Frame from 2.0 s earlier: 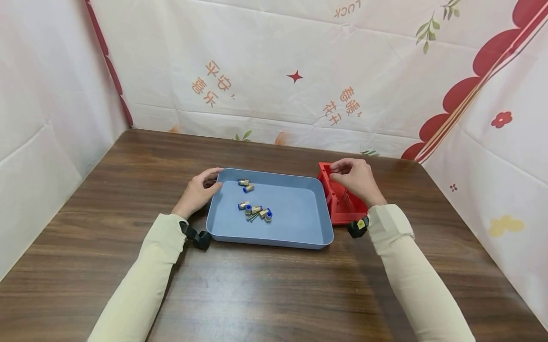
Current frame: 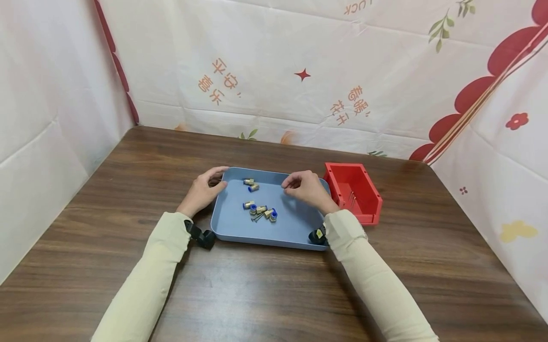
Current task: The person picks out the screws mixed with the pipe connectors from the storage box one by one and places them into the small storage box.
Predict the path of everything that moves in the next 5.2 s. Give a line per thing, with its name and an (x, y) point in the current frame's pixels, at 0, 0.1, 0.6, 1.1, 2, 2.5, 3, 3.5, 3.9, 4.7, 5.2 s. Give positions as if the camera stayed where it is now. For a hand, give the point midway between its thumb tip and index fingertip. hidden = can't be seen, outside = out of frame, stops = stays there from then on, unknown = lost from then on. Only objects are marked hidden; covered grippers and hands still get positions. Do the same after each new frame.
thin metal screw: (256, 217) (256, 217) (256, 217) (256, 217) (256, 217) (256, 217) (255, 214) (257, 209) (259, 209) stops
brass pipe connector with blue cap: (253, 210) (253, 210) (253, 210) (250, 211) (244, 212) stops
brass pipe connector with blue cap: (261, 209) (261, 209) (261, 209) (257, 211) (252, 210) (250, 210) stops
right hand: (292, 190) (289, 192) (275, 206) (274, 211) (271, 214) (267, 214) (267, 214) (270, 211) stops

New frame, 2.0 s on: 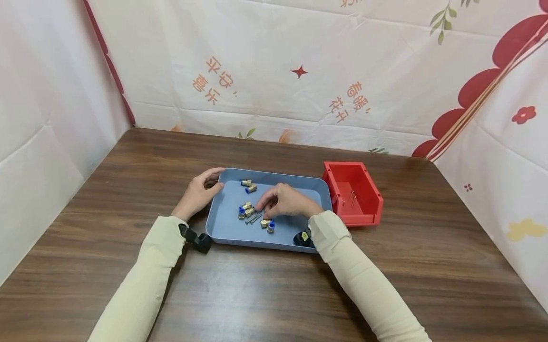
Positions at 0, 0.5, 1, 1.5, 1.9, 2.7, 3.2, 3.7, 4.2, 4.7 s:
thin metal screw: (251, 219) (251, 219) (252, 216) (254, 211) (256, 210) (258, 209) (259, 208) (261, 203) (270, 198) (281, 193)
right hand: (269, 215) (264, 216) (264, 216) (267, 212) (268, 211) (269, 211) (270, 209) (273, 206) (283, 201) (294, 195)

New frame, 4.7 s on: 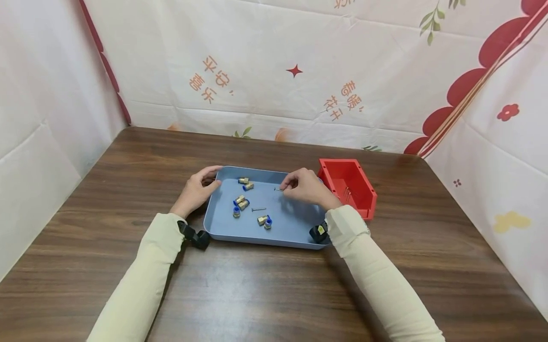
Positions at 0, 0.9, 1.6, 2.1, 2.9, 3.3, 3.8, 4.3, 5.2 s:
thin metal screw: (278, 189) (299, 177) (316, 174) (333, 175) (340, 178) hidden hidden hidden hidden
right hand: (290, 192) (310, 180) (330, 176) (347, 177) (353, 181) (352, 180) (349, 179) (340, 176) (321, 171)

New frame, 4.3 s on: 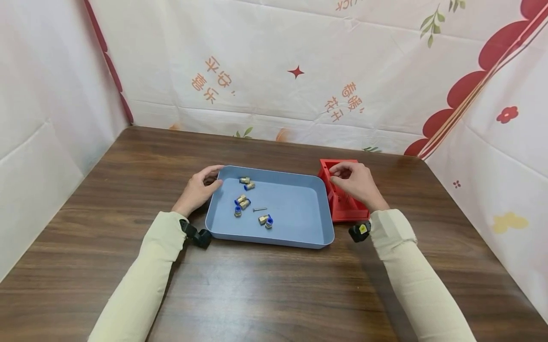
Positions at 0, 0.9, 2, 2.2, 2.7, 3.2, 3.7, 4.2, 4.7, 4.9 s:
right hand: (340, 176) (322, 171) (291, 185) (287, 186) (279, 191) (271, 194) (269, 198) stops

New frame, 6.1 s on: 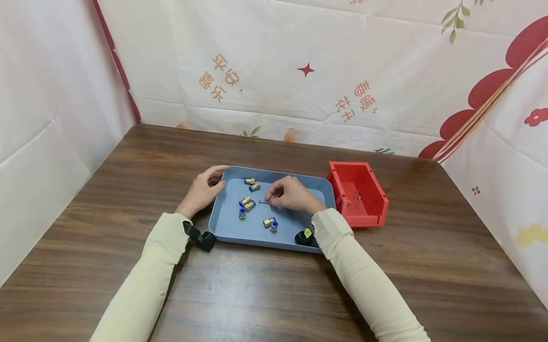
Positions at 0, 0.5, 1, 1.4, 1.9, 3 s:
thin metal screw: (265, 202) (267, 197) (282, 186) (305, 177) (334, 177) (354, 197)
right hand: (277, 201) (279, 197) (294, 188) (316, 181) (348, 180) unknown

